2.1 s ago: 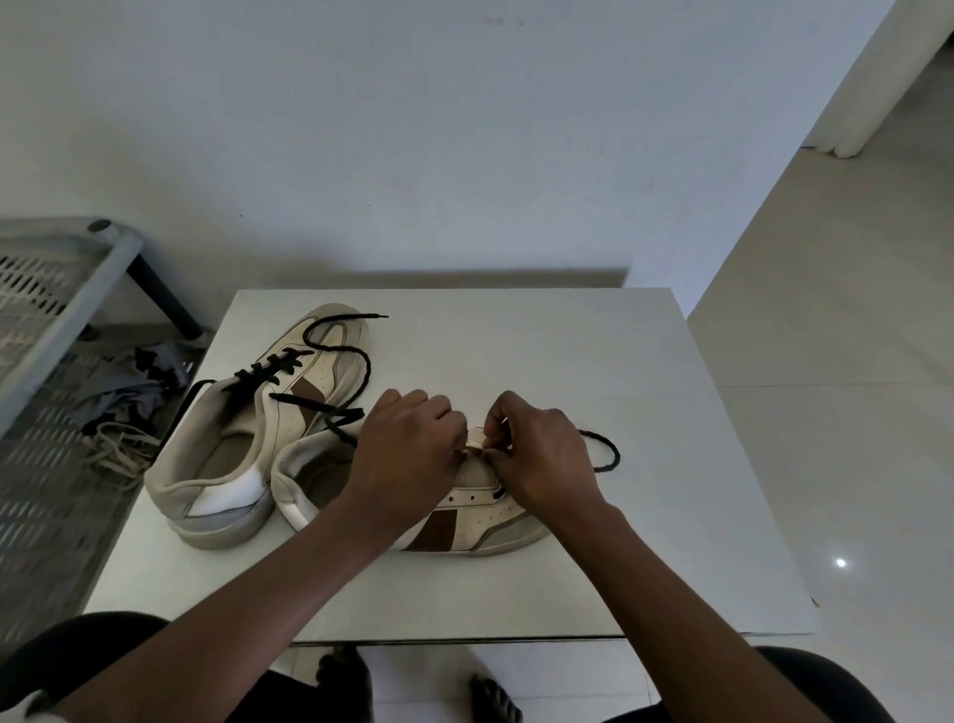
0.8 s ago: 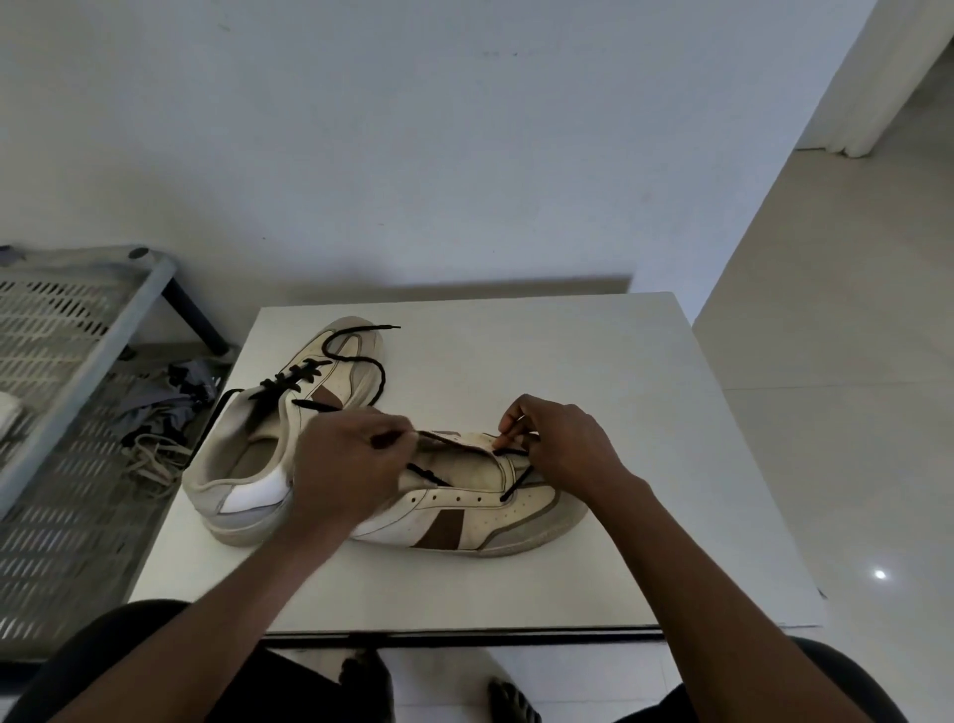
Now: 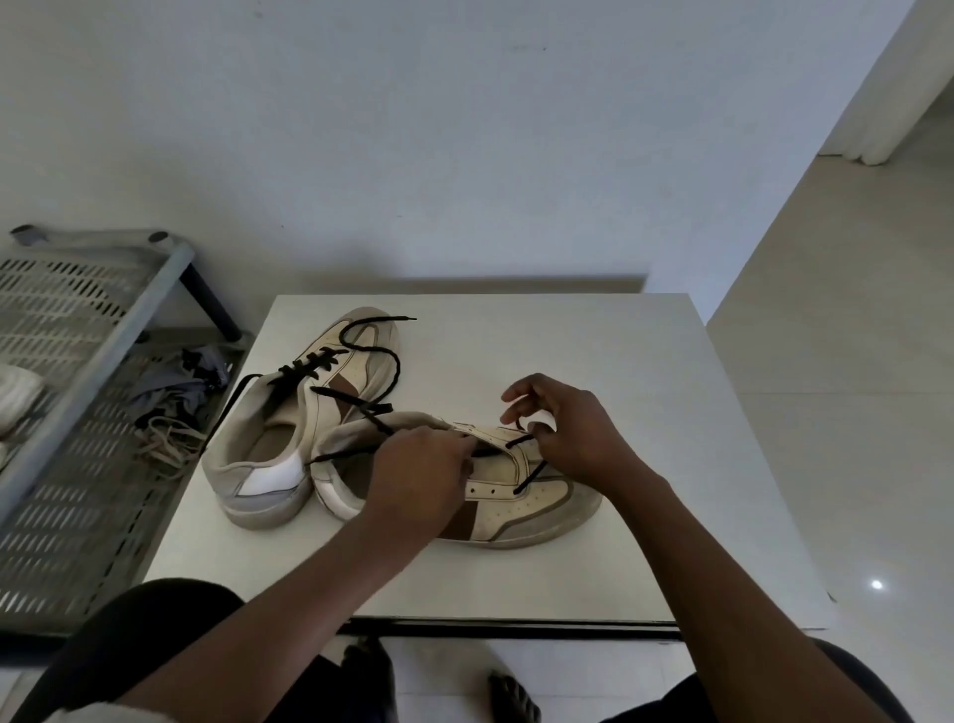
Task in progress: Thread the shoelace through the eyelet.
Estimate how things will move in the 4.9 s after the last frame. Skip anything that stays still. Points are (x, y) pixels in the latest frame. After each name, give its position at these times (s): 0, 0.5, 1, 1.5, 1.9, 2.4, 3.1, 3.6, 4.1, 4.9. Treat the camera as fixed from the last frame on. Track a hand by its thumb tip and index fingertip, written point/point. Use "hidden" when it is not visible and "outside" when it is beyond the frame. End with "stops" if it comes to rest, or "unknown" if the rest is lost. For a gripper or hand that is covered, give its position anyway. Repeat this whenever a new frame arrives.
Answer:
beige sneaker with brown stripe: (465, 489) (463, 485) (442, 479) (454, 473) (457, 471) (456, 470) (458, 468) (461, 469) (456, 465) (491, 496)
black shoelace: (480, 450) (485, 441) (445, 441) (421, 424) (460, 430) (469, 428) (484, 436) (480, 431) (444, 417) (487, 437)
left hand: (470, 449)/(483, 436) (461, 457)/(466, 457) (396, 434)/(401, 431) (327, 399)/(317, 385) (458, 437)/(470, 431) (438, 421)/(446, 419) (463, 433)/(471, 427) (461, 431)/(463, 426) (427, 413)/(418, 418) (468, 425)/(447, 400)
right hand: (542, 432)/(505, 404) (530, 488)/(527, 397) (538, 479)/(567, 415) (558, 486)/(602, 425) (529, 476)/(573, 415) (537, 475)/(571, 430) (533, 450)/(521, 426) (526, 452)/(513, 433) (525, 455)/(522, 414) (520, 456)/(510, 422)

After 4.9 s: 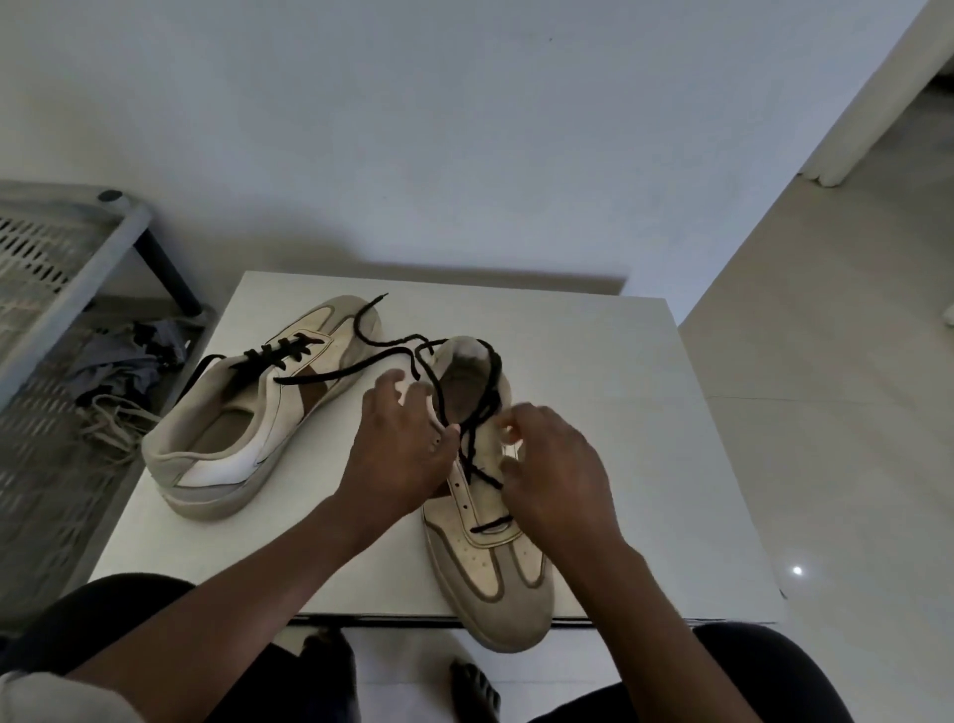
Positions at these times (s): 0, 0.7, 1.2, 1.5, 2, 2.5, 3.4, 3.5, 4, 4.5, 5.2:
beige sneaker with brown stripe: (480, 499) (451, 474) (451, 474) (451, 474) (451, 474) (449, 474) (447, 475) (448, 474) (444, 471) stops
black shoelace: (471, 435) (479, 403) (442, 428) (454, 437) (485, 421) (467, 430) (465, 424) stops
left hand: (453, 422)/(431, 396) (447, 368)/(450, 374) (339, 296)/(345, 301) (447, 340)/(458, 382) (484, 393)/(493, 403) (433, 462)/(452, 421) (404, 477)/(417, 469) (407, 477)/(416, 469) (400, 473)/(409, 464) (399, 468)/(411, 456) (411, 473)/(405, 473)
right hand: (507, 457)/(498, 422) (519, 336)/(493, 358) (497, 462)/(504, 493) (503, 337)/(462, 377) (615, 285)/(566, 277) (458, 458)/(447, 451) (446, 471)/(428, 469) (444, 468)/(428, 467) (444, 480)/(429, 462) (433, 468)/(423, 445) (438, 464)/(418, 452)

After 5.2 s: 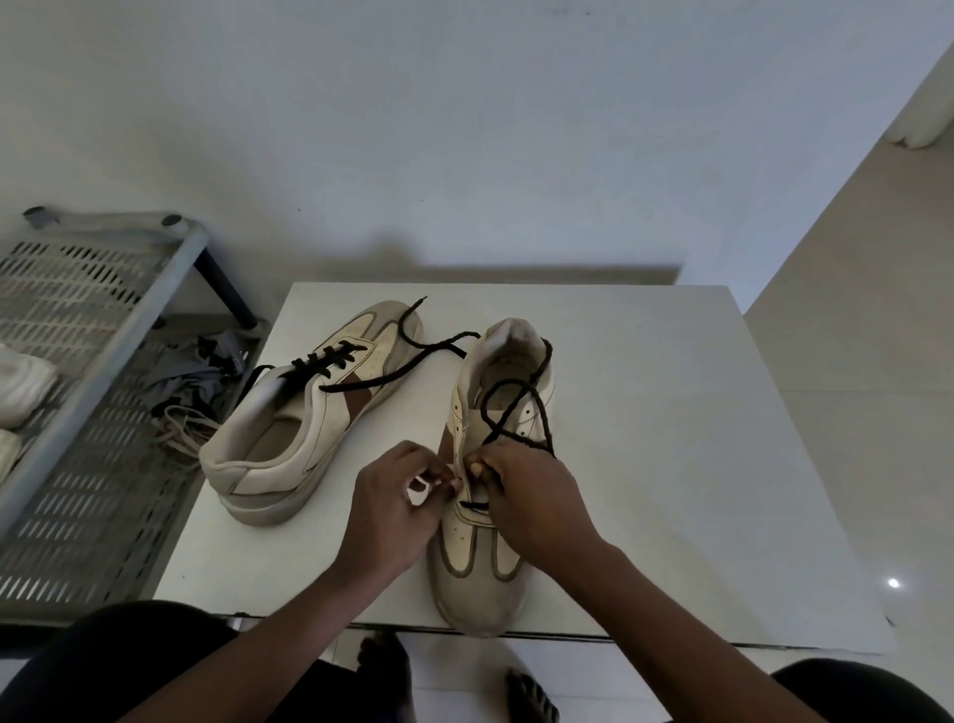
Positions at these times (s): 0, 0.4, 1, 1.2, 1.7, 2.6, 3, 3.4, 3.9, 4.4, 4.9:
beige sneaker with brown stripe: (486, 477) (482, 475) (467, 470) (471, 469) (469, 465) (465, 460) (464, 458) (464, 459) (461, 448) (461, 450) (471, 465)
black shoelace: (507, 423) (486, 462) (472, 461) (479, 462) (457, 450) (447, 453) (412, 439) (428, 450) (423, 430) (453, 425) (467, 436)
left hand: (457, 480)/(451, 480) (405, 452)/(408, 452) (399, 413)/(393, 391) (444, 481)/(447, 460) (322, 372)/(342, 374) (413, 422)/(422, 421) (354, 389)/(335, 355) (430, 466)/(430, 454) (374, 396)/(384, 398) (456, 417)/(444, 375) (445, 419)/(471, 384)
right hand: (485, 470)/(463, 458) (510, 470)/(467, 427) (524, 426)/(498, 388) (544, 413)/(514, 383) (539, 412)/(515, 409) (517, 427)/(512, 419) (516, 430)/(513, 419) (514, 426)/(512, 416) (523, 432)/(512, 421) (503, 393)/(495, 385) (532, 417)/(534, 418)

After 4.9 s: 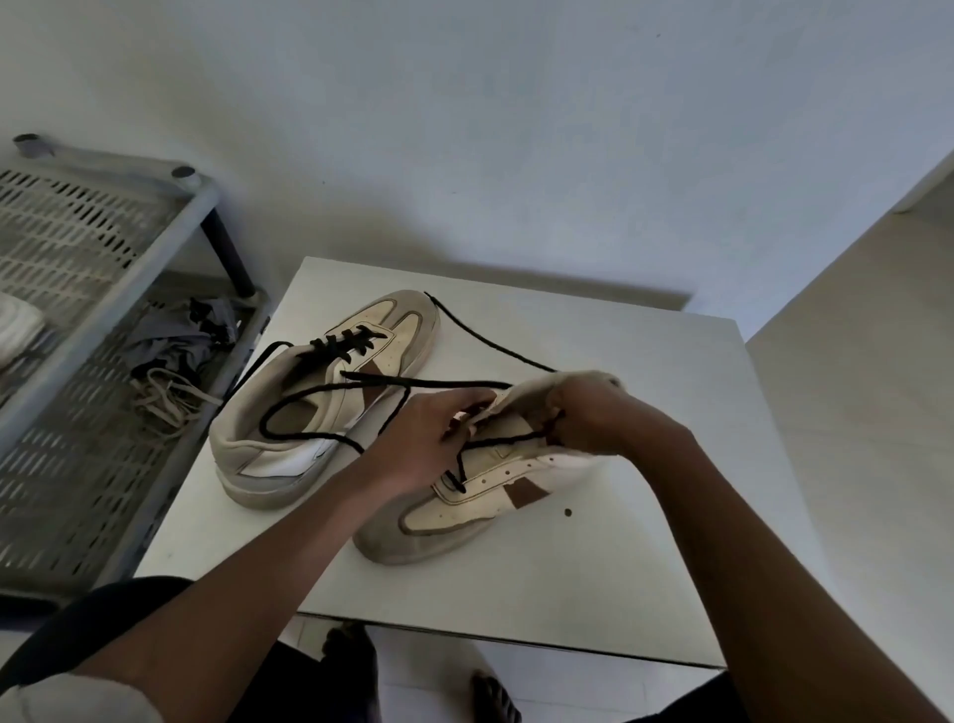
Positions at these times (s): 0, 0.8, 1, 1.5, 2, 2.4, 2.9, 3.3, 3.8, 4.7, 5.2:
beige sneaker with brown stripe: (489, 470) (507, 496) (507, 496) (507, 496) (507, 496) (507, 496) (503, 496) (501, 493) (507, 490) (509, 485) (515, 478)
black shoelace: (484, 440) (495, 339) (466, 357) (485, 385) (459, 332) (458, 388) (446, 416) (438, 415) stops
left hand: (466, 421)/(497, 388) (436, 361)/(444, 364) (429, 374)/(431, 358) (480, 369)/(493, 373) (416, 342)/(423, 334) (458, 455)/(471, 444) (445, 495)/(456, 482) (442, 486)/(454, 480) (438, 474)/(458, 471) (430, 486)/(439, 480) (440, 484)/(442, 483)
right hand: (552, 428)/(550, 429) (639, 305)/(623, 285) (586, 316)/(559, 303) (503, 373)/(491, 358) (540, 382)/(505, 368) (500, 436)/(472, 410) (478, 466)/(471, 455) (469, 480)/(468, 473) (469, 468)/(480, 462) (482, 464)/(480, 467) (467, 473)/(479, 465)

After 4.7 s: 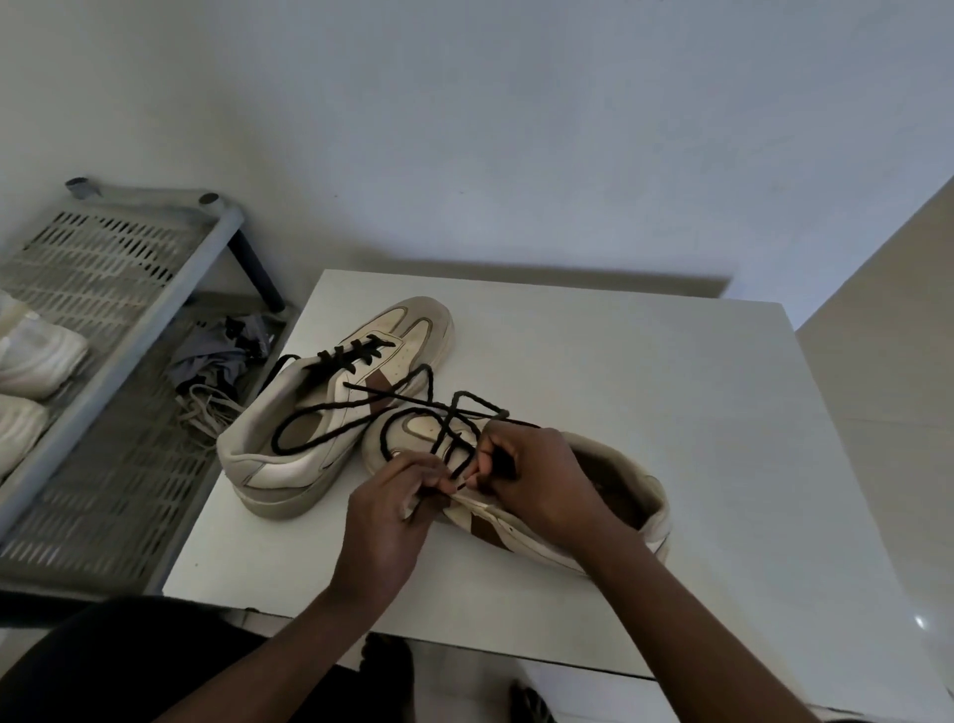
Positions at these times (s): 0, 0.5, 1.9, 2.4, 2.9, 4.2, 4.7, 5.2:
black shoelace: (444, 420) (445, 417) (437, 429) (426, 437) (428, 459) (389, 464) (458, 503) (440, 506)
left hand: (441, 496)/(447, 490) (449, 494)/(448, 494) (392, 439)/(391, 434) (421, 436)/(411, 404) (419, 466)/(416, 478) (339, 460)/(341, 450) (481, 480)/(455, 482) (452, 501)/(435, 526)
right hand: (491, 473)/(484, 476) (475, 482)/(483, 474) (481, 499)/(487, 465) (482, 497)/(484, 474) (488, 477)/(493, 474) (496, 474)/(497, 471) stops

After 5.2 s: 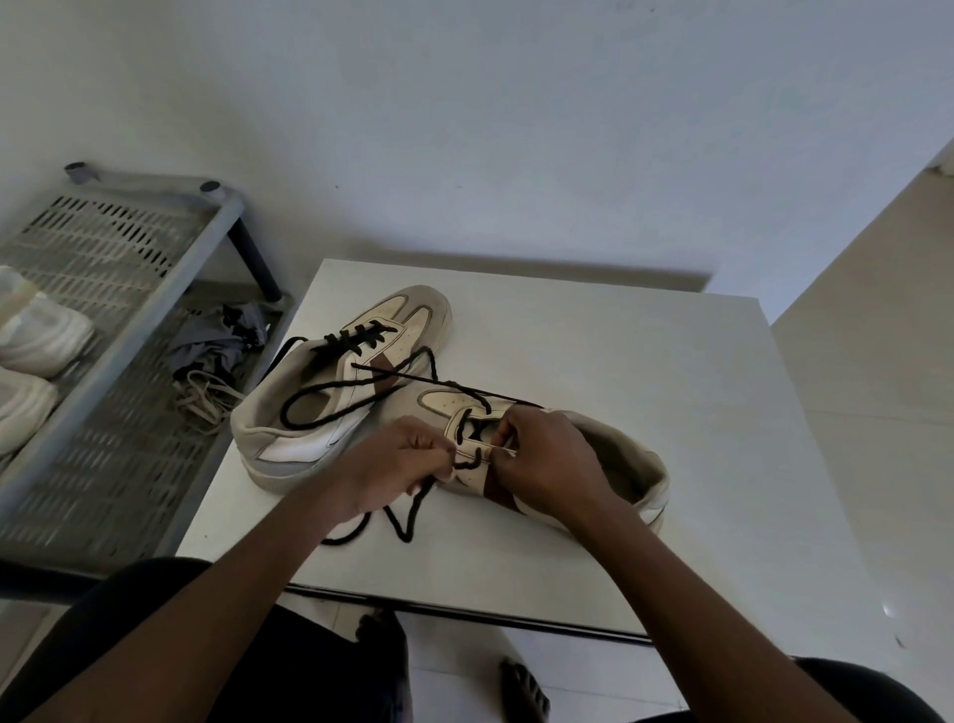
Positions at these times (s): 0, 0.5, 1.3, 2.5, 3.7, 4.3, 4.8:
beige sneaker with brown stripe: (519, 462) (519, 462) (525, 454) (532, 455) (573, 488) (561, 478) (541, 476)
black shoelace: (444, 474) (481, 470) (525, 469) stops
black shoelace: (358, 352) (358, 352) (358, 352) (418, 356) (423, 372) (421, 365) (427, 354)
left hand: (455, 469)/(441, 491) (495, 455)/(461, 467) (449, 398)/(452, 404) (413, 364)/(415, 357) (399, 373)/(403, 367) (379, 382)/(386, 339) (376, 375)/(389, 358)
right hand: (494, 445)/(494, 443) (495, 442)/(487, 439) (507, 426)/(499, 420) (508, 416)/(498, 395) (576, 419)/(574, 404) (542, 374)/(537, 385) (541, 339)/(533, 350)

